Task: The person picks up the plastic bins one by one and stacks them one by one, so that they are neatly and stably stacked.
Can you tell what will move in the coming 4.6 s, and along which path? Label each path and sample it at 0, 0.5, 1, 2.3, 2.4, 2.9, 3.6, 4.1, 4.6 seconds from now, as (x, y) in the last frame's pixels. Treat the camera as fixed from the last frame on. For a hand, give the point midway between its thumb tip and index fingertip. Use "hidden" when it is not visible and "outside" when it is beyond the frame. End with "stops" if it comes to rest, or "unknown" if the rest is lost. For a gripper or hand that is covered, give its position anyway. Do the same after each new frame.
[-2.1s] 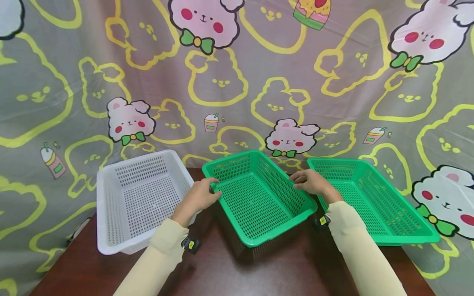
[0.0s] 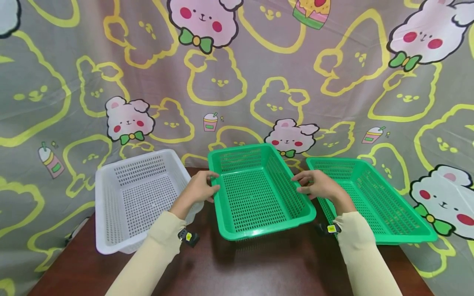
right hand: (294, 186) (296, 189) (298, 191) (298, 200) (298, 201) (295, 200) (294, 199) (294, 198) (297, 191)

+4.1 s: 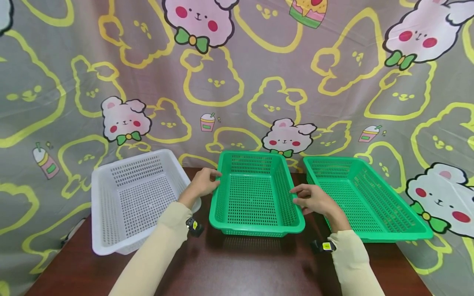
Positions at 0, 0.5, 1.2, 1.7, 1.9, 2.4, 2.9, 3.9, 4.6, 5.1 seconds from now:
white plastic basket: (142, 199) (142, 199) (142, 199) (142, 199) (142, 199) (142, 199) (142, 199) (143, 200) (145, 194) (150, 187)
left hand: (220, 178) (211, 177) (185, 177) (163, 179) (154, 180) (123, 186) (96, 195) (98, 203) (96, 195) (100, 188)
right hand: (291, 197) (294, 190) (267, 175) (236, 176) (225, 178) (204, 184) (193, 192) (191, 197) (195, 191) (201, 185)

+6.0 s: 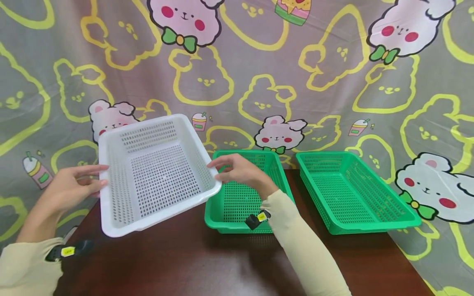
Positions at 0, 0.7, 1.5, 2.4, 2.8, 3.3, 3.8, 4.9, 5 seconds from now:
white plastic basket: (158, 174) (177, 166) (200, 165) (221, 165) (227, 166) (232, 165) (236, 166) (243, 169) (243, 169)
left hand: (106, 175) (130, 166) (153, 162) (176, 159) (183, 158) (189, 156) (193, 157) (202, 157) (203, 158)
right hand: (210, 173) (230, 169) (250, 169) (270, 173) (276, 175) (280, 175) (285, 177) (290, 182) (290, 183)

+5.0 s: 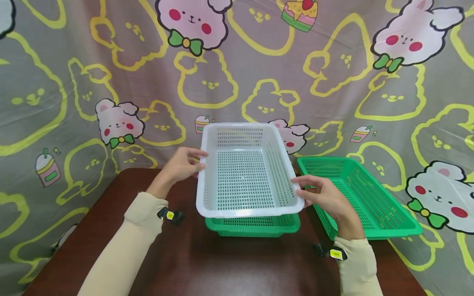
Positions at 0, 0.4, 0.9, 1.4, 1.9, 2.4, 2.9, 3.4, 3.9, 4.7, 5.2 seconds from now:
white plastic basket: (246, 173) (247, 175) (248, 180) (248, 184) (249, 188) (250, 190) (250, 192) stops
left hand: (206, 160) (208, 162) (211, 166) (213, 170) (214, 173) (215, 176) (215, 179) (215, 181) (215, 183) (215, 181) (231, 181)
right hand: (293, 187) (293, 190) (294, 195) (292, 199) (292, 202) (292, 204) (292, 207) (291, 208) (292, 209) (291, 209) (296, 205)

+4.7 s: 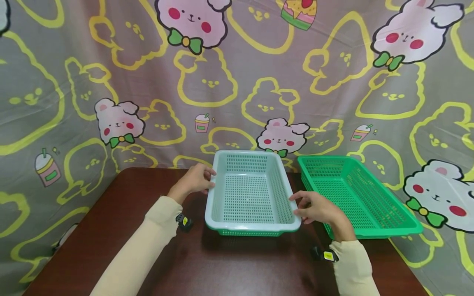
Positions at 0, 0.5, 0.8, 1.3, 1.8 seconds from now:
left hand: (215, 180) (231, 181) (240, 182) (252, 183) (269, 184)
right hand: (291, 208) (296, 204) (300, 199) (311, 191) (325, 183)

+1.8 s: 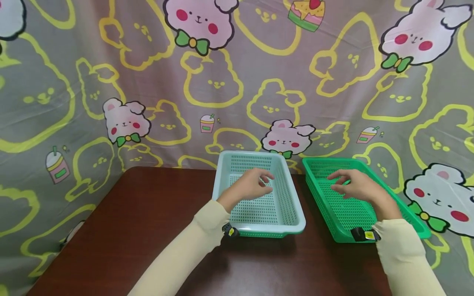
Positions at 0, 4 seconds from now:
green plastic basket: (359, 199) (345, 169)
left hand: (274, 185) (306, 188)
right hand: (330, 185) (398, 171)

